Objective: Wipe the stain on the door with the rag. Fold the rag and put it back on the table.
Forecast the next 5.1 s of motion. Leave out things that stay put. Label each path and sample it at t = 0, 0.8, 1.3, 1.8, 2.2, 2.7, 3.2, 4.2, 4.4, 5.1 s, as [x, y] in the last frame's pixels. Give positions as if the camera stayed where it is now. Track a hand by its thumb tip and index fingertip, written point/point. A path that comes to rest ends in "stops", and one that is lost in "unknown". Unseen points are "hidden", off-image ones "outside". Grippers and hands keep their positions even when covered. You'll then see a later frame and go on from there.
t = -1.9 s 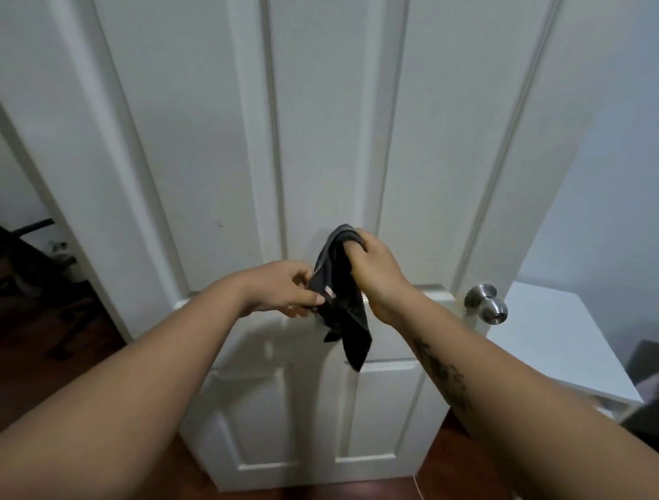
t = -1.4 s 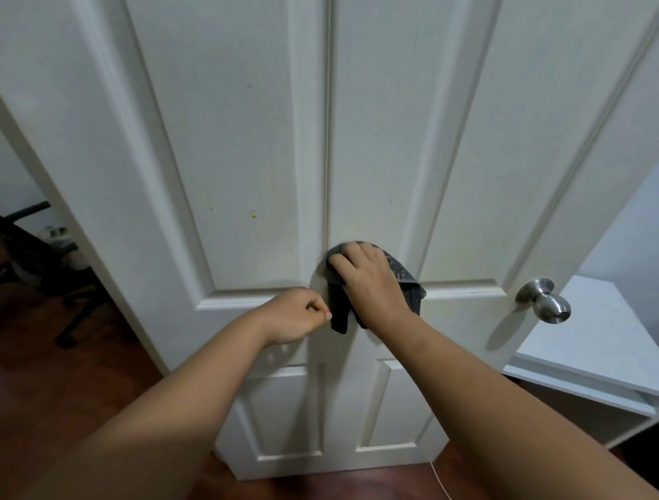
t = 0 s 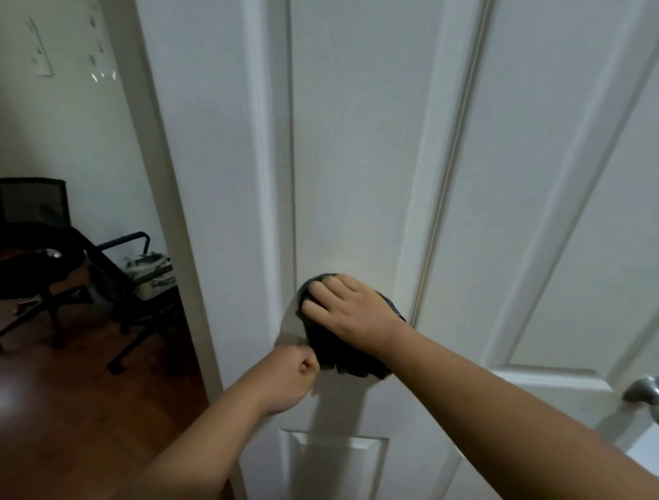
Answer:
dark gray rag: [345, 335] [483, 89] [460, 323] [637, 473] outside outside outside outside outside outside
left hand: [313, 366]/[315, 378] [467, 87]/[442, 126] [445, 283]/[429, 289] [568, 368]/[547, 376] outside outside outside [634, 398]/[622, 392] outside outside
right hand: [323, 296]/[315, 299] outside [466, 290]/[474, 272] outside outside outside outside outside outside [650, 396]/[658, 404]

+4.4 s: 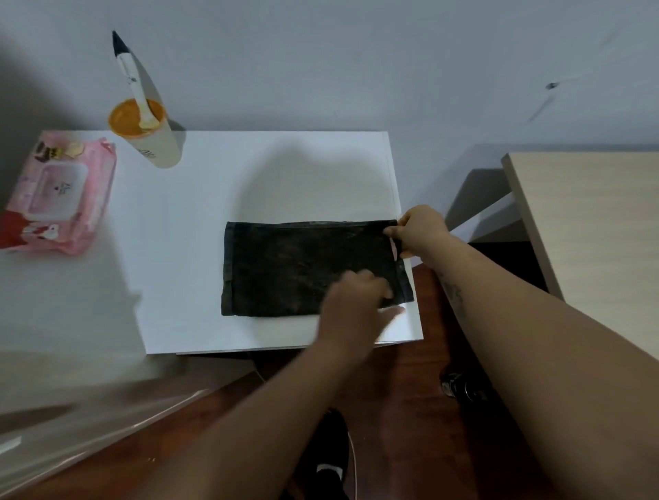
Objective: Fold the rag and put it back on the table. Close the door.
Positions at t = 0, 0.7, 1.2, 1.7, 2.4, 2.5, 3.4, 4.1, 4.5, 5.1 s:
dark gray rag: [314, 267] [264, 270] [259, 264] [259, 279] stops
left hand: [400, 306]/[385, 292] [250, 302]/[253, 296] [253, 291]/[237, 259] [262, 294]/[255, 265] unknown
right hand: [379, 229]/[394, 236] [234, 221]/[248, 227] [271, 263]/[276, 225] [306, 238]/[324, 189] unknown

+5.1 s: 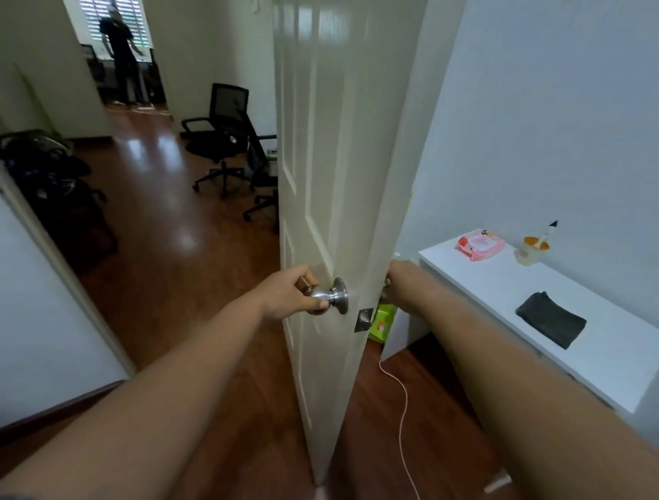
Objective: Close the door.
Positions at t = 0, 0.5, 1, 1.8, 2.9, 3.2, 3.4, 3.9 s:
white paneled door: [309, 175] [239, 175] [203, 137] [181, 116] [167, 114] [163, 115] [165, 118] [173, 114]
left hand: [329, 307]/[316, 292] [200, 299]/[197, 284] [117, 301]/[106, 299] [97, 255]/[83, 239] [36, 209]/[43, 202] [37, 198]/[43, 191] [39, 195]/[43, 187] [48, 194]/[42, 186]
right hand: [377, 294]/[373, 287] [257, 300]/[260, 292] [151, 293]/[172, 293] [176, 215]/[186, 197] [91, 164]/[155, 173] [91, 165]/[151, 167] [98, 171]/[151, 170] [101, 170]/[153, 160]

